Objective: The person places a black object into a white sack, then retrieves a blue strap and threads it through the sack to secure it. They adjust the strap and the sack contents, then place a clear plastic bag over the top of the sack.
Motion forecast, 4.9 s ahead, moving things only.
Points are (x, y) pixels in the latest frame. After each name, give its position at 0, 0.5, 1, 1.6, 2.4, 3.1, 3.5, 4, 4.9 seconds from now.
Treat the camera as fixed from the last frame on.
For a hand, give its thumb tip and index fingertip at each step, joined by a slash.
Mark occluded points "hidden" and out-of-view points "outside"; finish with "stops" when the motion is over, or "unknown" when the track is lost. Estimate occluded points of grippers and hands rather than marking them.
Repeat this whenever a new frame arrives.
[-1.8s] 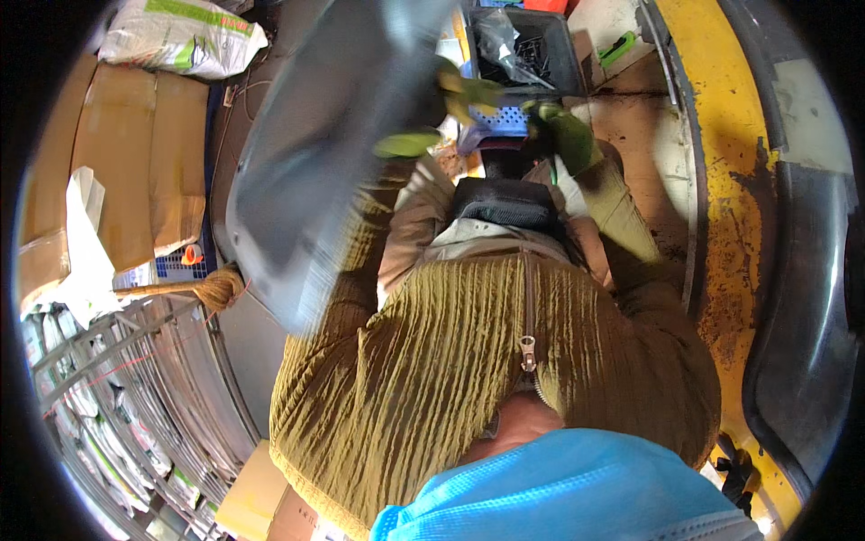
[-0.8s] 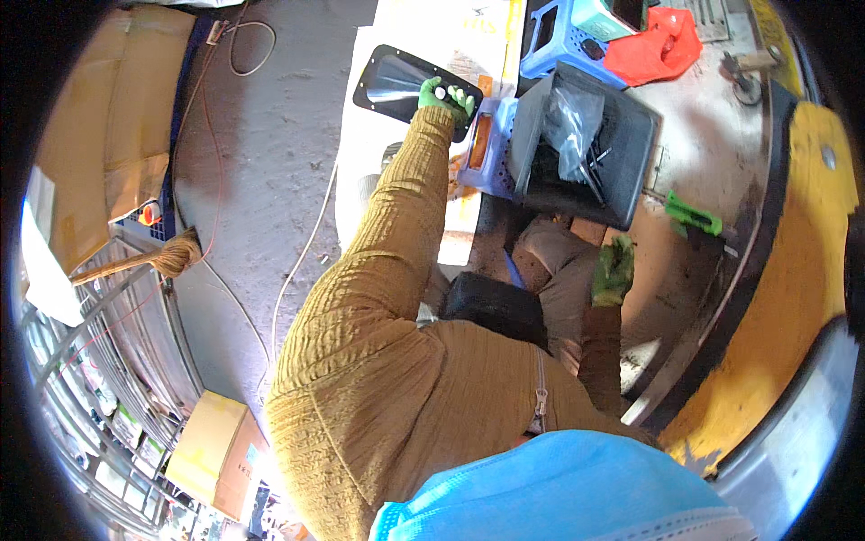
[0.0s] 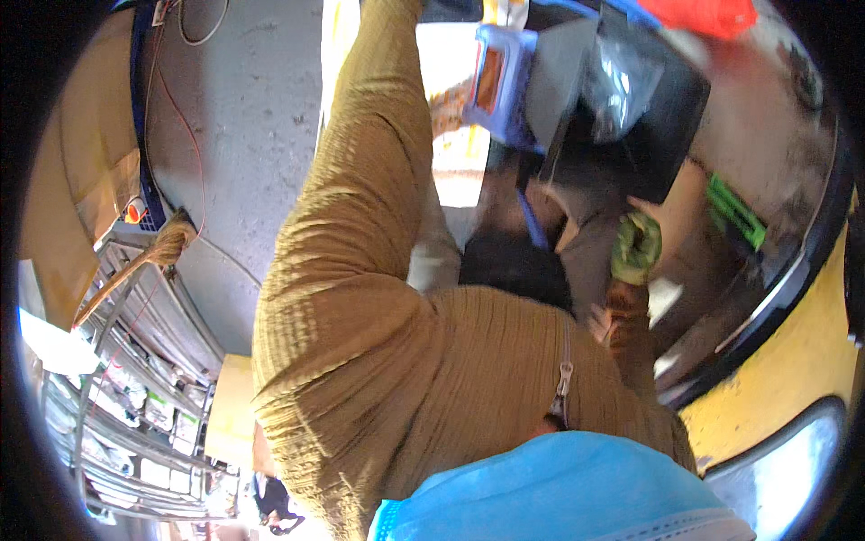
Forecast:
clear plastic bag: (622, 87) (622, 87) (622, 87) (622, 87) (629, 312) (433, 406) (425, 333) (376, 261) (387, 225)
left hand: outside (425, 117)/(430, 112) (400, 63)/(404, 69) (406, 39)/(409, 40) (613, 230)/(533, 90) (385, 368)/(391, 360) (362, 239)/(312, 188) (306, 171)/(252, 172) (422, 158)/(368, 107)
right hand: (624, 229)/(631, 213) (480, 243)/(467, 237) (481, 256)/(476, 244) (589, 85)/(598, 71) (741, 262)/(751, 245) (466, 271)/(463, 275) (520, 221)/(501, 222) (458, 160)/(446, 150) (488, 171)/(481, 168)

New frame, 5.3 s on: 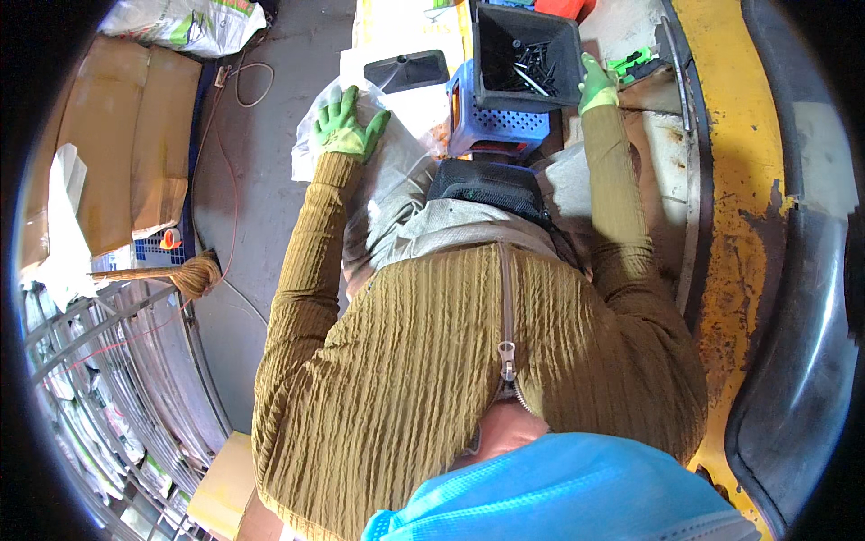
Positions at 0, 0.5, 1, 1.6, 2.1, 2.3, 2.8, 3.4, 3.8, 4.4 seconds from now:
clear plastic bag: (362, 146) (360, 151) (367, 150) (367, 159) (365, 167) (359, 169) stops
green utility knife: (630, 61) (616, 47) (499, 125) (468, 156) (464, 142) (449, 139) (440, 135) (430, 129) (426, 128) (422, 129)
left hand: (385, 118)/(349, 88) (380, 118)/(345, 90) (378, 110)/(344, 87) (374, 117)/(356, 85) (389, 124)/(342, 92) (401, 131)/(357, 95) (400, 130)/(357, 96) (404, 134)/(361, 96) stops
right hand: (582, 55)/(590, 58) (609, 36)/(609, 39) (515, 129)/(499, 106) (483, 156)/(469, 134) (477, 145)/(466, 118) (463, 141)/(452, 116) (457, 138)/(441, 116) (449, 128)/(429, 107) stops

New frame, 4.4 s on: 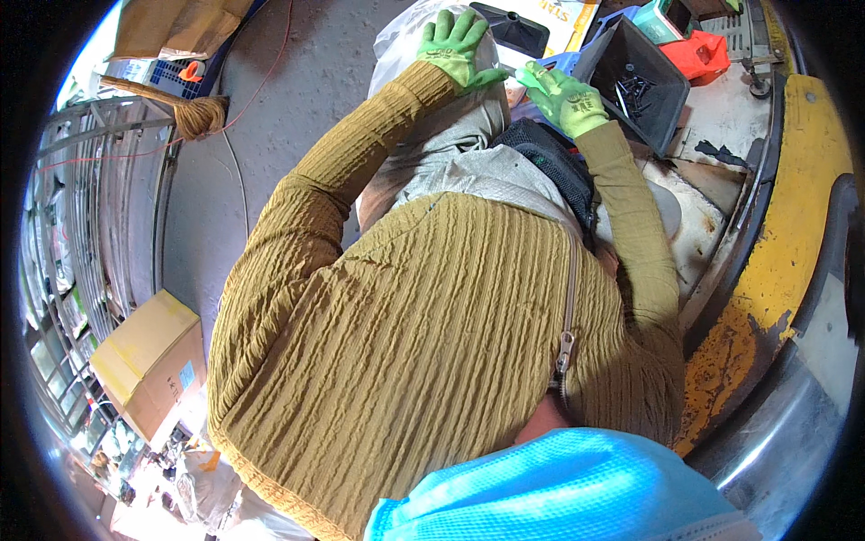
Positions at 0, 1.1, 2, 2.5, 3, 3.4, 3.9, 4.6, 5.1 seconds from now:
clear plastic bag: (435, 74) (430, 68) (431, 70) (440, 64) (438, 63) (441, 59) stops
green utility knife: (532, 81) (530, 62) (545, 90) (541, 86) (541, 88) (536, 82) stops
left hand: (502, 78)/(487, 21) (506, 52)/(545, 77) (504, 71)/(512, 79) (507, 70)/(519, 85) (502, 74)/(509, 85) (512, 84)/(516, 91) (512, 113)/(518, 85) (519, 98)/(521, 101) (513, 80)/(517, 94)
right hand: (534, 94)/(529, 68) (527, 66)/(516, 40) (538, 91)/(547, 72) (538, 93)/(543, 67) (535, 95)/(536, 66) (532, 92)/(533, 67) (537, 94)/(533, 79) (535, 94)/(537, 88) (535, 86)/(538, 58)

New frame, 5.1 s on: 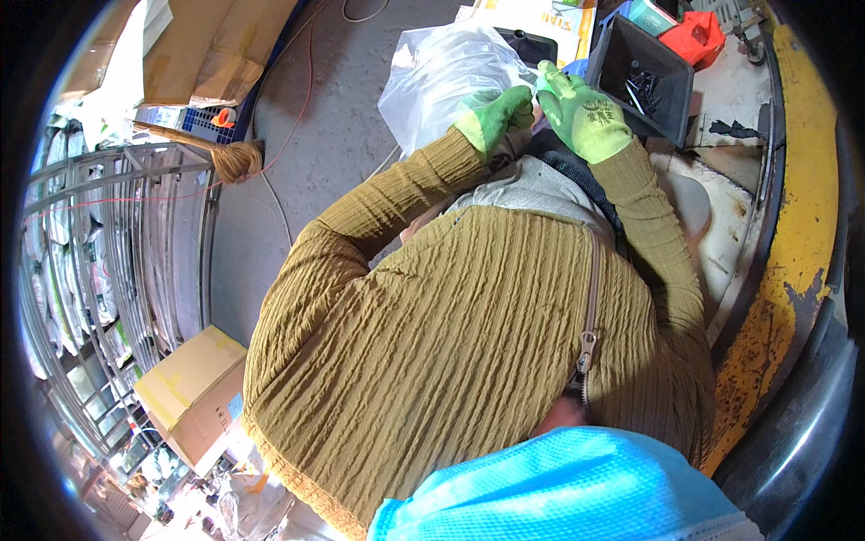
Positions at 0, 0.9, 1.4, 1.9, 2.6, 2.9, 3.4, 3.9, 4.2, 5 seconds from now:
green utility knife: (547, 88) (549, 96) (550, 103) (551, 109) (552, 101) stops
left hand: (522, 93)/(529, 106) (517, 89)/(537, 105) (525, 90)/(536, 97) (523, 98)/(532, 107) (523, 105)/(528, 114) (531, 112)/(534, 113) (532, 121)/(538, 126) (532, 124)/(535, 136) (537, 135)/(543, 136) (526, 172)/(528, 158)
right hand: (544, 96)/(542, 69) (549, 106)/(539, 76) (547, 109)/(548, 85) (547, 115)/(550, 95) (550, 110)/(551, 81) (549, 109)/(548, 80) (551, 106)/(553, 78) (554, 102)/(554, 74) (556, 104)/(559, 83) (545, 104)/(547, 91)

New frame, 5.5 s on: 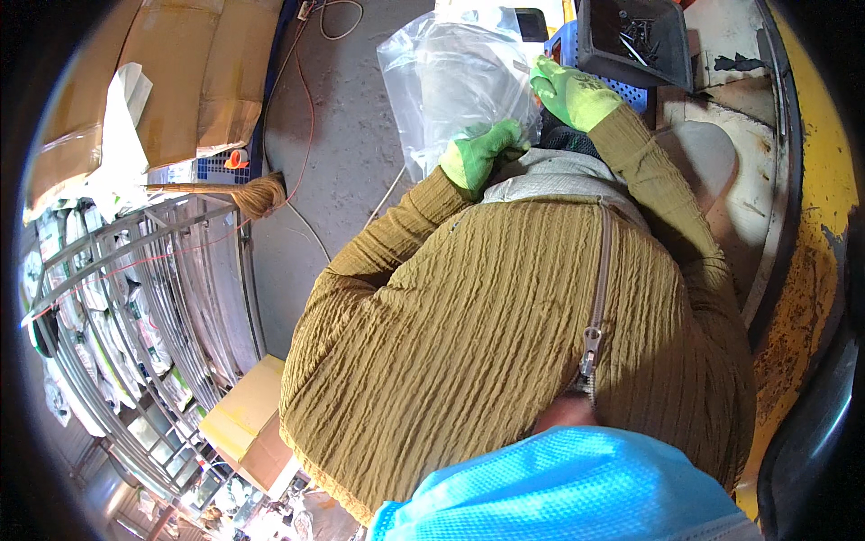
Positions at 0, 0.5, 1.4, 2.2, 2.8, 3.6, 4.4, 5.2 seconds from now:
clear plastic bag: (457, 84) (434, 95) (452, 78) (451, 75) (456, 73) (463, 82) (457, 81) (439, 74)
green utility knife: (542, 76) (505, 53) (518, 61) (512, 66) (512, 65) (518, 69) (511, 64) (503, 35)
left hand: (514, 129)/(521, 140) (499, 121)/(513, 136) (467, 96)/(485, 130) (455, 35)/(438, 21) (475, 30)/outside (502, 77)/(454, 28) (503, 75)/(447, 24) (492, 63)/(546, 99)
right hand: (539, 77)/(540, 63) (504, 57)/(500, 40) (510, 55)/(498, 37) (509, 69)/(499, 56) (511, 70)/(505, 56) (511, 76)/(507, 59) (510, 72)/(504, 50) (495, 44)/(479, 26)

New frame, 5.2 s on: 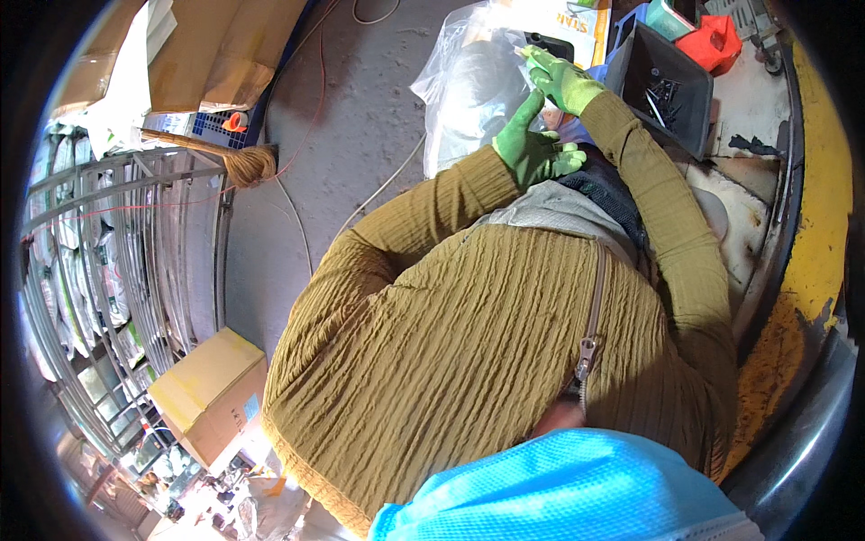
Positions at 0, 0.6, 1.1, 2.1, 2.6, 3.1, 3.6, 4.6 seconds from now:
clear plastic bag: (473, 89) (470, 90) (472, 94) (466, 100) (466, 101) (470, 107) (441, 102) (460, 101)
green utility knife: (539, 65) (540, 67) (550, 80) (541, 94) (540, 84) (547, 75) (630, 83) (743, 135)
left hand: (528, 93)/(567, 139) (506, 68)/(535, 57) (530, 75)/(549, 75) (506, 103)/(525, 94) (486, 109)/(507, 109) (481, 124)/(502, 127) (428, 125)/(441, 116) (464, 117)/(470, 117)
right hand: (529, 72)/(519, 51) (536, 72)/(531, 53) (541, 77)/(544, 64) (522, 86)/(524, 100) (529, 85)/(531, 72) (540, 76)/(542, 58) (624, 86)/(626, 68) (735, 148)/(763, 164)

